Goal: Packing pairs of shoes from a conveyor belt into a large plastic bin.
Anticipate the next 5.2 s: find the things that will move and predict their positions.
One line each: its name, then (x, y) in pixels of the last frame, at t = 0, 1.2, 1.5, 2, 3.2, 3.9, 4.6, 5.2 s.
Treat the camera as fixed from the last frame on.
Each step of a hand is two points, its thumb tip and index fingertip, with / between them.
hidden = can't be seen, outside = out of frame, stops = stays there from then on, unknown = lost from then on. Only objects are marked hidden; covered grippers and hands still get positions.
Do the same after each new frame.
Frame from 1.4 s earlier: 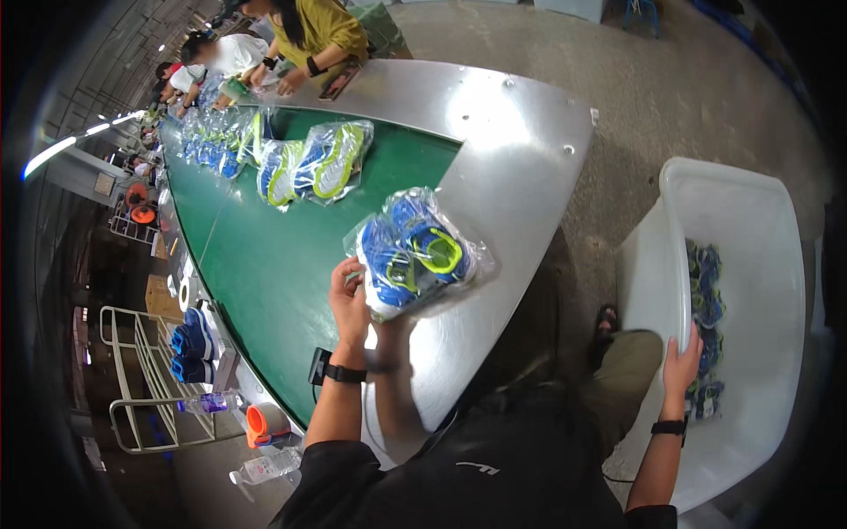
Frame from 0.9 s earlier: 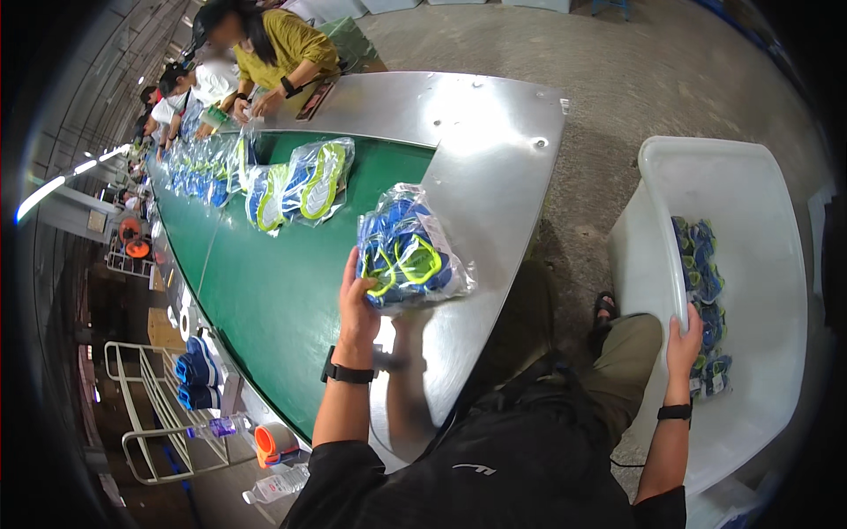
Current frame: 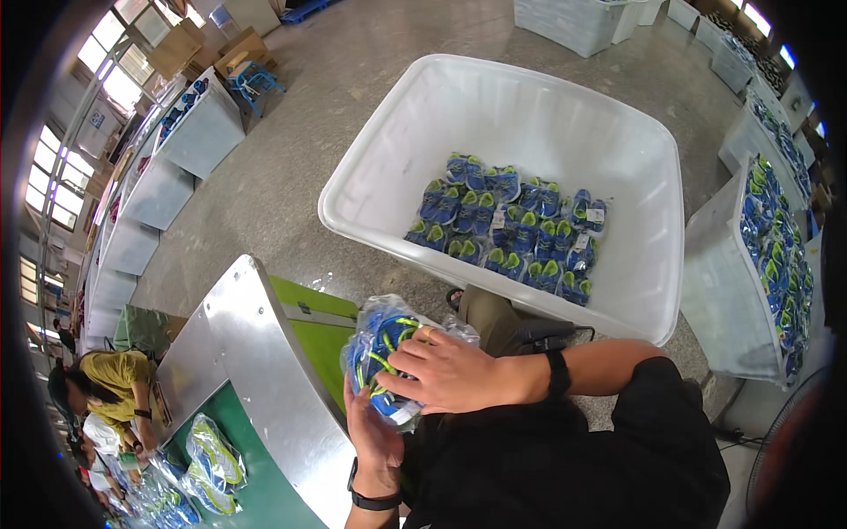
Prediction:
bagged pair of blue and lime shoes: (216, 454) (216, 454) (216, 454) (218, 442) (242, 444) (255, 462) (294, 436) (341, 409)
left hand: (366, 392)/(357, 364) (313, 438)/(314, 427) (272, 443)/(262, 441) (246, 428)/(229, 438) (239, 467)/(240, 472) (298, 475)/(264, 486) (298, 451)/(279, 436) (331, 419)/(318, 395)
right hand: (423, 401)/(390, 375) (465, 290)/(459, 263) (475, 262)/(471, 247) (467, 260)/(469, 246) (462, 273)/(462, 252) (473, 266)/(469, 248) (469, 268)/(465, 250) (380, 365)/(379, 352)

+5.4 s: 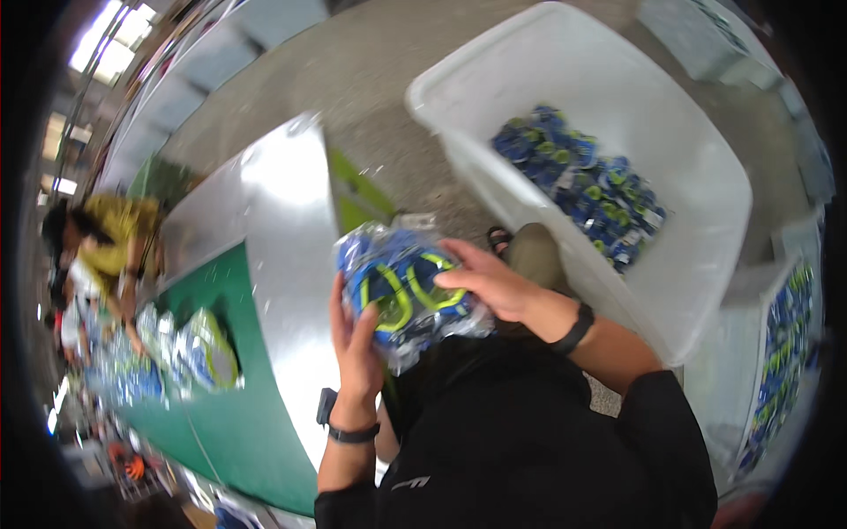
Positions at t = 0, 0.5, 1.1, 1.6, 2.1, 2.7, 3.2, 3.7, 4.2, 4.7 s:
bagged pair of blue and lime shoes: (406, 291) (589, 131) hidden hidden hidden hidden hidden hidden hidden hidden
bagged pair of blue and lime shoes: (209, 350) (209, 350) (209, 350) (231, 342) (252, 321) (301, 331) (319, 293) (362, 293) (476, 167) (586, 140)
left hand: (371, 308)/(348, 273) (325, 316)/(335, 301) (274, 324)/(281, 312) (223, 344)/(203, 350) (239, 343)/(239, 345) (274, 379)/(266, 366) (288, 341)/(279, 311) (336, 343)/(317, 295) (305, 328)/(299, 310) (317, 326)/(315, 314)
right hand: (438, 275)/(432, 251) (631, 129)/(622, 124) (551, 186)/(554, 177) (535, 192)/(541, 178) (542, 189)/(548, 171) (541, 190)/(544, 172) (525, 199)/(528, 177) (399, 312)/(400, 248) (529, 142)/(518, 138) (593, 148)/(602, 153)

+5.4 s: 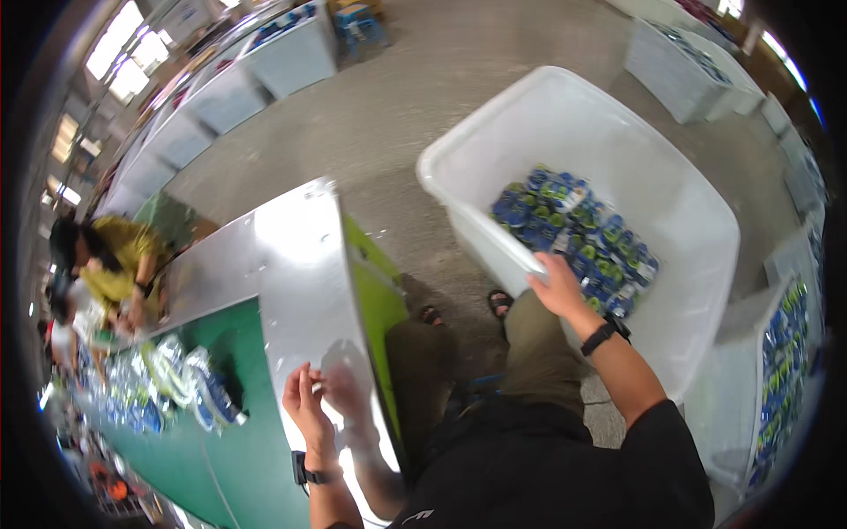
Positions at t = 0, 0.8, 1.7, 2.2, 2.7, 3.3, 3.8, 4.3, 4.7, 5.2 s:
bagged pair of blue and lime shoes: (212, 390) (235, 366) (313, 380) (375, 354) (416, 377) (433, 387) (436, 383) (529, 270) (543, 173) (543, 173)
left hand: (305, 373)/(310, 365) (218, 379)/(208, 389) (274, 423)/(268, 407) (324, 390)/(340, 377) (380, 414)/(368, 369) (423, 425)/(372, 374) (403, 408)/(386, 372) (412, 401)/(416, 375) (384, 405)/(392, 386) (361, 393)/(370, 378)
right hand: (533, 277)/(540, 254) (549, 273)/(556, 247) (547, 276)/(552, 248) (493, 303)/(490, 283) (461, 328)/(453, 313) (480, 345)/(471, 314) (476, 360)/(460, 342) (575, 248)/(562, 247) (596, 163)/(594, 172) (535, 280)/(547, 256)

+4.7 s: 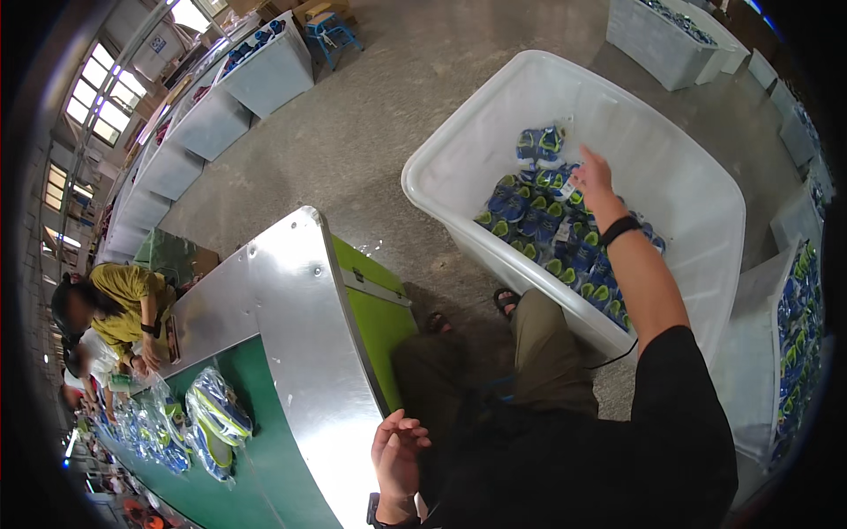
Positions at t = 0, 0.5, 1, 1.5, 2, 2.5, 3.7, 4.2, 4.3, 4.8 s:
bagged pair of blue and lime shoes: (220, 405) (220, 405) (220, 405) (237, 396) (248, 397) (298, 412) (410, 364) (515, 270) (545, 227) (571, 255)
left hand: (392, 435)/(399, 413) (368, 426)/(377, 408) (292, 396)/(275, 387) (235, 405)/(227, 414) (264, 416)/(244, 430) (280, 448)/(279, 432) (392, 413)/(374, 376) (374, 384)/(354, 359) (346, 378)/(323, 362) (335, 378)/(321, 367)
right hand: (582, 146)/(583, 155) (533, 283)/(542, 256) (545, 284)/(551, 254) (541, 282)/(546, 252) (541, 283)/(546, 253) (543, 280)/(547, 251) (476, 365)/(462, 332) (555, 250)/(544, 237) (578, 223)/(572, 216) (583, 237)/(587, 245)

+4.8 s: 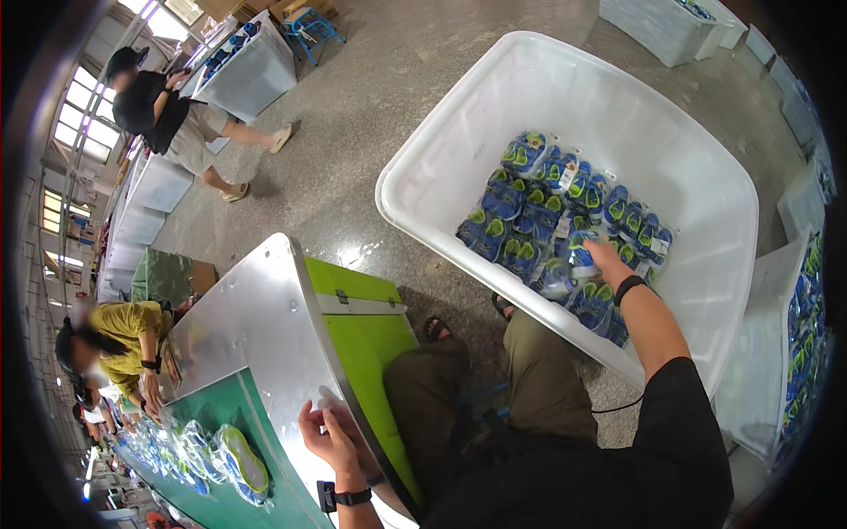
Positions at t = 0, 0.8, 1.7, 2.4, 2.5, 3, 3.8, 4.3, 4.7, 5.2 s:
bagged pair of blue and lime shoes: (244, 464) (244, 464) (258, 446) (314, 453) (316, 443) (354, 437) (433, 417) (566, 250) (611, 299) (578, 218)
left hand: (326, 410)/(311, 400) (330, 408)/(326, 402) (260, 468)/(259, 463) (293, 492)/(284, 483) (293, 484)/(287, 468) (325, 467)/(317, 442) (402, 445)/(374, 410) (330, 433)/(314, 416) (344, 429)/(329, 419) (340, 427)/(330, 418)
right hand: (585, 240)/(590, 246) (533, 244)/(540, 231) (517, 283)/(521, 270) (512, 288)/(519, 276) (527, 283)/(533, 275) (512, 313)/(511, 294) (458, 407)/(439, 381) (610, 251)/(600, 247) (629, 275)/(629, 279) (600, 222)/(620, 224)

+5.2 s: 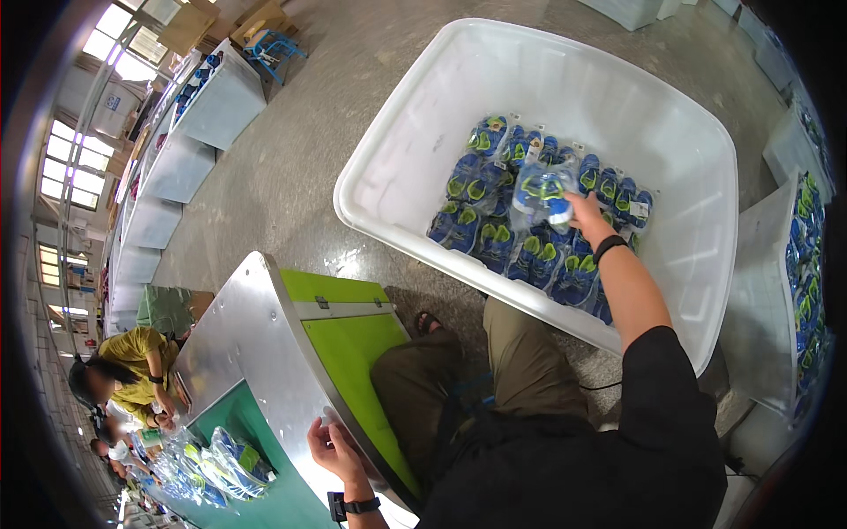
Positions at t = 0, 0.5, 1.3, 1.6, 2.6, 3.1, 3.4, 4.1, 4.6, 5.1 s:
bagged pair of blue and lime shoes: (544, 193) (519, 194) stops
bagged pair of blue and lime shoes: (241, 463) (241, 463) (260, 417) (272, 413) (325, 423) (370, 393) (407, 400) (456, 410) (460, 407) (464, 351)
left hand: (330, 426)/(320, 419) (337, 423)/(332, 418) (253, 450)/(242, 458) (261, 453)/(259, 471) (291, 488)/(284, 475) (320, 456)/(322, 433) (352, 444)/(367, 425) (388, 455)/(401, 425) (385, 461)/(391, 417) (396, 460)/(389, 398)
right hand: (564, 193)/(588, 192) (550, 238)/(551, 236) (531, 241)/(531, 230) (524, 251)/(525, 237) (528, 253)/(529, 246) (436, 362)/(420, 339) (417, 422)/(382, 388) (468, 392)/(435, 366) (477, 387)/(447, 358) (508, 346)/(485, 338)

